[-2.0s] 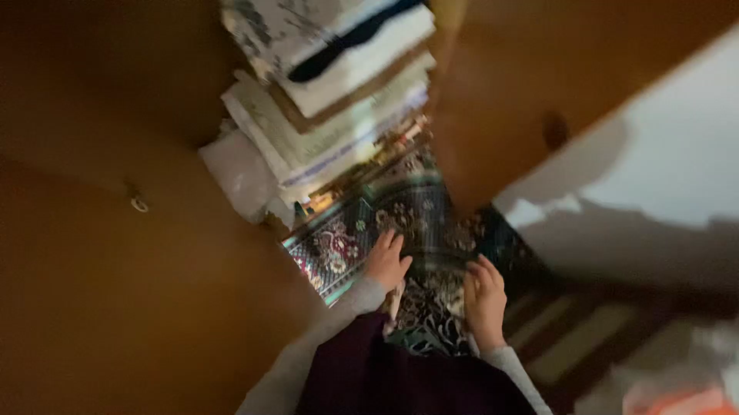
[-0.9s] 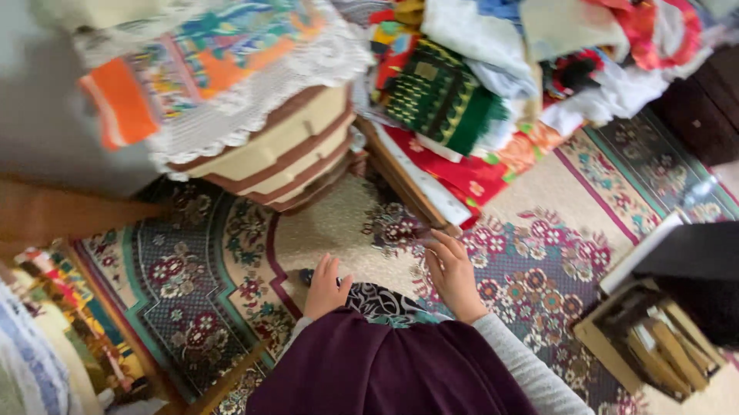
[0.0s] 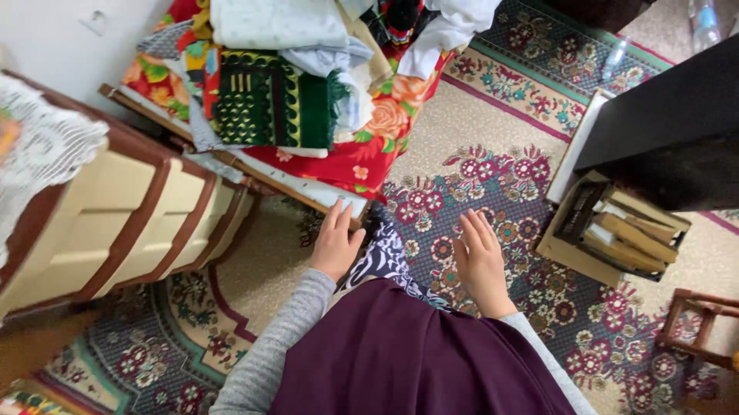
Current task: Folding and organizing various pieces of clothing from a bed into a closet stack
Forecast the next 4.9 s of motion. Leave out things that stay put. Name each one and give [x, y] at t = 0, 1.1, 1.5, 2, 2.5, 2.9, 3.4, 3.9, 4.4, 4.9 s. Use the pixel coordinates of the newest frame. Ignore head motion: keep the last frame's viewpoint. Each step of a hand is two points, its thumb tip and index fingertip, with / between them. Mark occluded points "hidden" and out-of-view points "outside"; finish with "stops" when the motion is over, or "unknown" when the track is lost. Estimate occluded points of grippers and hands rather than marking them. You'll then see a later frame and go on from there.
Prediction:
white cloth with green polka dots: [277, 21] [277, 21] [277, 21] [277, 21] outside outside outside stops
beige embroidered cloth: [372, 55] [372, 55] [372, 55] [343, 58] [261, 3] outside outside outside outside hidden
dark green prayer mat with gold pattern: [275, 101] [275, 101] [275, 101] [275, 101] [275, 101] [275, 101] [263, 94] [276, 53] outside outside
cream folded cloth bundle: hidden hidden hidden hidden hidden hidden [249, 42] [289, 116] [310, 71] outside
left hand: [364, 232]/[351, 206] [332, 92]/[314, 97] [369, 94]/[355, 106] [297, 66]/[289, 89] [249, 12]/[236, 33] outside [266, 104]/[252, 121] [319, 51]/[311, 85] [292, 75]/[281, 111] outside
right hand: [457, 241]/[461, 217] [410, 17]/[408, 13] [390, 55]/[393, 60] [339, 74]/[346, 75] [264, 56]/[270, 58] outside outside [297, 16]/outside outside outside

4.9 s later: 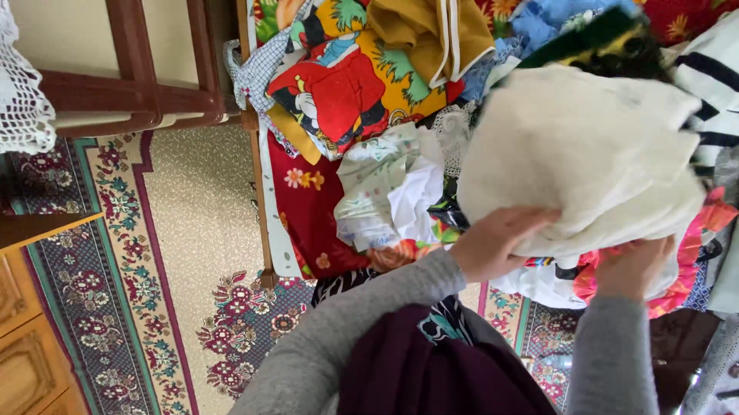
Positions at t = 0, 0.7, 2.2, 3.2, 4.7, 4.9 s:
cream folded cloth bundle: [583, 161] [622, 142] [599, 191] stops
white cloth with colorful speckles: [372, 184] [389, 183] [317, 151] stops
white pillowcase with blue embroidery: [416, 196] [416, 196] [400, 239] [419, 414] [401, 361] [392, 347]
left hand: [527, 252]/[557, 214] [397, 219]/[388, 210] [425, 232]/[424, 227] [321, 264]/[315, 259] [276, 260]/[272, 248] [206, 242]/[225, 230]
right hand: [613, 222]/[624, 208] [526, 207]/[544, 201] [412, 265]/[403, 250] [551, 377]/[544, 385] [553, 257]/[542, 251] [637, 200]/[645, 247]

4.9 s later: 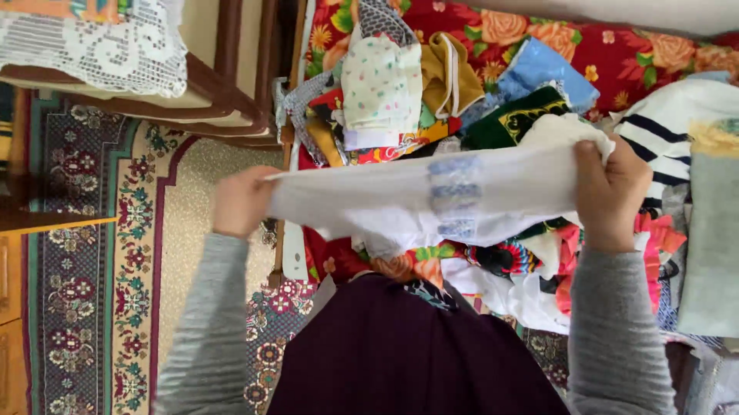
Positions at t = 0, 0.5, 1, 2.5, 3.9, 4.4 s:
white pillowcase with blue embroidery: [433, 198] [431, 40] [424, 83] [427, 96] stops
white pillowcase with lace strip: [395, 245] [395, 245] [395, 245] [392, 160] [460, 182] [421, 110]
left hand: [272, 178]/[285, 176] [251, 3]/outside [317, 143]/[316, 141] [313, 168]/[309, 154] [266, 87]/[351, 92] [356, 156]/[358, 154]
right hand: [589, 143]/[597, 173] [591, 49]/[600, 45] [524, 157]/[523, 152] [398, 217]/[408, 213] [555, 104]/[554, 81] [475, 163]/[471, 156]

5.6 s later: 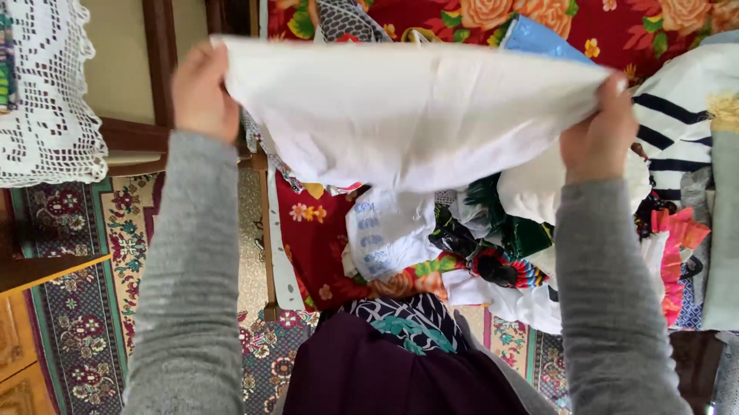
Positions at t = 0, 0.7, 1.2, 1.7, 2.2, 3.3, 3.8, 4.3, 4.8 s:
white pillowcase with lace strip: [416, 110] [388, 111] [386, 115] [386, 115] [386, 115] [386, 115] hidden hidden hidden
white pillowcase with blue embroidery: [393, 231] [393, 231] [393, 231] [389, 226] [401, 211] [390, 81] [387, 113] stops
left hand: [227, 50]/[231, 49] [285, 166]/[277, 160] [318, 225]/[316, 222] [397, 239]/[392, 236] [270, 213]/[271, 214] [242, 133]/[244, 122] [306, 173]/[309, 181] [279, 161]/[288, 174] [282, 166]/[289, 176]
right hand: [613, 75]/[598, 73] [499, 183]/[499, 186] [403, 221]/[429, 221] [392, 246]/[396, 240] [543, 233]/[542, 236] [538, 136]/[534, 135] [446, 194]/[447, 200] [451, 174]/[447, 180] [435, 200]/[444, 177]

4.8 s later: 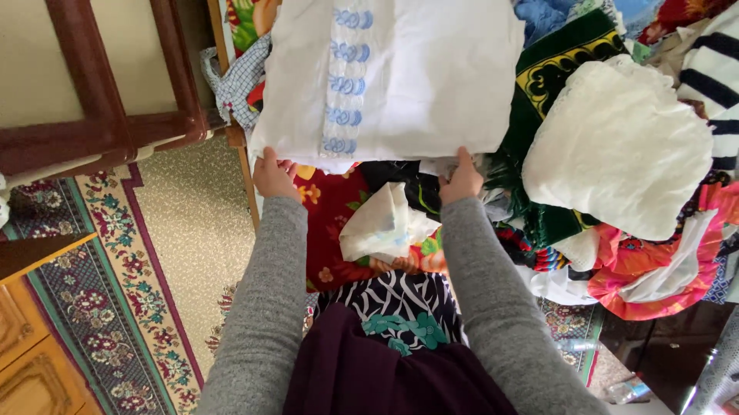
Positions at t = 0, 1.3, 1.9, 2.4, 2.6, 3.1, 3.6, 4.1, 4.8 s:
white pillowcase with blue embroidery: [387, 78] [416, 293] outside outside outside outside outside hidden outside
left hand: [266, 148]/[276, 159] [279, 290]/[269, 275] [200, 384]/[173, 368] outside/[25, 403] outside outside outside unknown
right hand: [450, 178]/[460, 150] [544, 333]/[568, 313] outside outside outside unknown

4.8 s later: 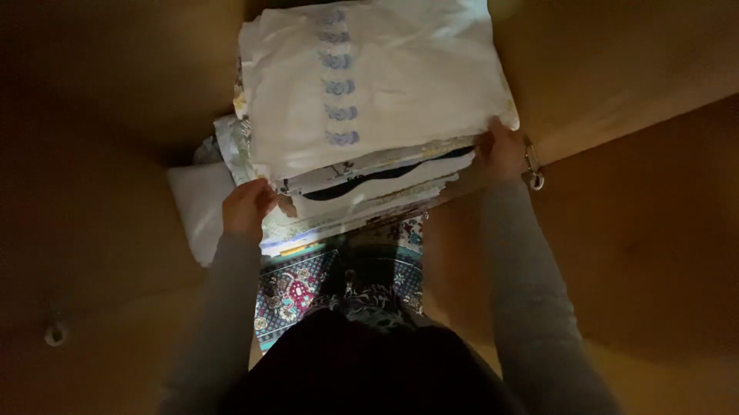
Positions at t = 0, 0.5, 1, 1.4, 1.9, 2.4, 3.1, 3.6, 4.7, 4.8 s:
white pillowcase with blue embroidery: [375, 86] [384, 86] [384, 83] [401, 71] [383, 79] [383, 76] [386, 81] [376, 82] [343, 99] [345, 95]
grey and yellow floral cloth: [346, 173] [346, 173] [346, 173] [395, 150] [393, 163] [391, 162] [282, 156] [264, 151] [482, 54] [482, 54]
left hand: [262, 180]/[262, 180] [276, 177]/[275, 184] [294, 150]/[276, 157] [298, 172]/[279, 142] [267, 181]/[263, 172] [279, 183]/[266, 163] [278, 191]/[276, 192] [288, 189]/[275, 188] [222, 179]/[231, 175] [203, 155]/[228, 158]
right hand: [479, 136]/[491, 121] [489, 111]/[510, 117] [482, 100]/[511, 101] [515, 74]/[544, 58] [486, 131]/[495, 125] [500, 100]/[515, 113] [296, 143]/[303, 140] [290, 154]/[304, 153] [444, 131]/[462, 125] [453, 119]/[482, 116]

